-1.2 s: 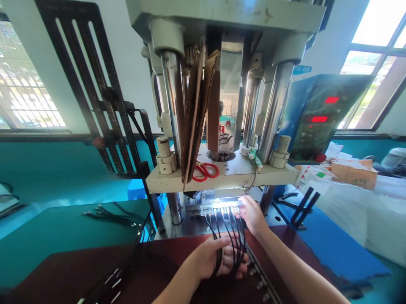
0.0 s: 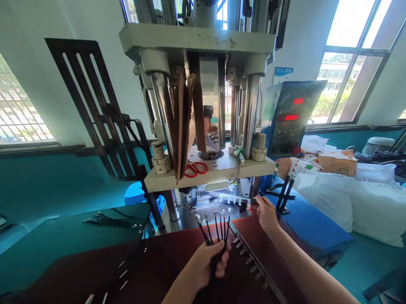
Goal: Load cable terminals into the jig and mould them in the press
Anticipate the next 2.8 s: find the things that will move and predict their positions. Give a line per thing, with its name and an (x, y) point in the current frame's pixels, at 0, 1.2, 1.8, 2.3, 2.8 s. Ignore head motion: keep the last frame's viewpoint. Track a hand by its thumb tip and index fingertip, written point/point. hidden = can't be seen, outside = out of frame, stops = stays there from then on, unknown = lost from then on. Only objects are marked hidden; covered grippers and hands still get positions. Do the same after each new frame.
metal jig bar: (238, 199) (259, 225) (262, 227) (262, 227) (258, 224)
bunch of black cables: (216, 245) (215, 225) (171, 244) (115, 249) (67, 253)
left hand: (226, 241)/(229, 249) (221, 215)/(225, 221) (193, 230)/(194, 237) unknown
right hand: (255, 196)/(256, 198) (253, 224)/(249, 227) unknown

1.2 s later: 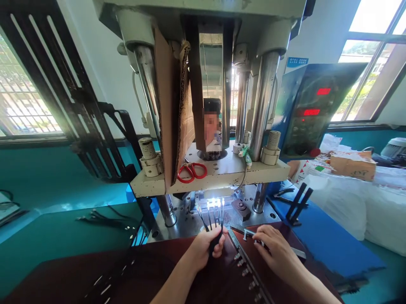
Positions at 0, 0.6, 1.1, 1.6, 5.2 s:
metal jig bar: (266, 241) (270, 244) (270, 244) (265, 239) (255, 238)
bunch of black cables: (214, 238) (152, 275) (84, 263) (50, 257) (50, 257)
left hand: (222, 227)/(226, 233) (183, 258)/(186, 262) unknown

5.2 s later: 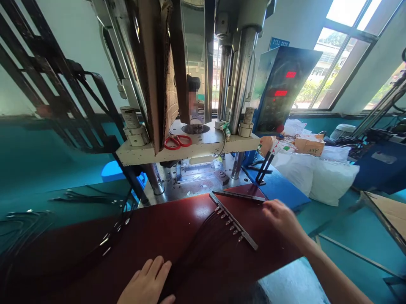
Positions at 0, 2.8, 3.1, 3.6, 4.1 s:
metal jig bar: (233, 220) hidden (203, 175) hidden hidden
bunch of black cables: (202, 241) (197, 195) stops
left hand: (167, 290)/(169, 262) (204, 183)/(201, 185) (202, 178)/(198, 182) (181, 170)/(181, 167) (179, 171)/(180, 169)

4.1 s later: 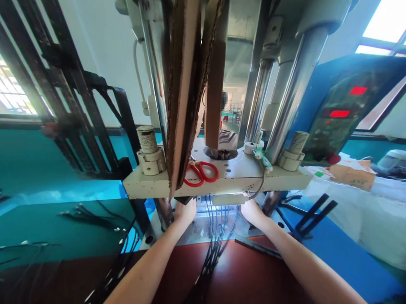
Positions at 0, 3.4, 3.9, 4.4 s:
left hand: (193, 199)/(195, 197) (210, 202)/(208, 197) (209, 202)/(208, 196) (206, 195)/(208, 195)

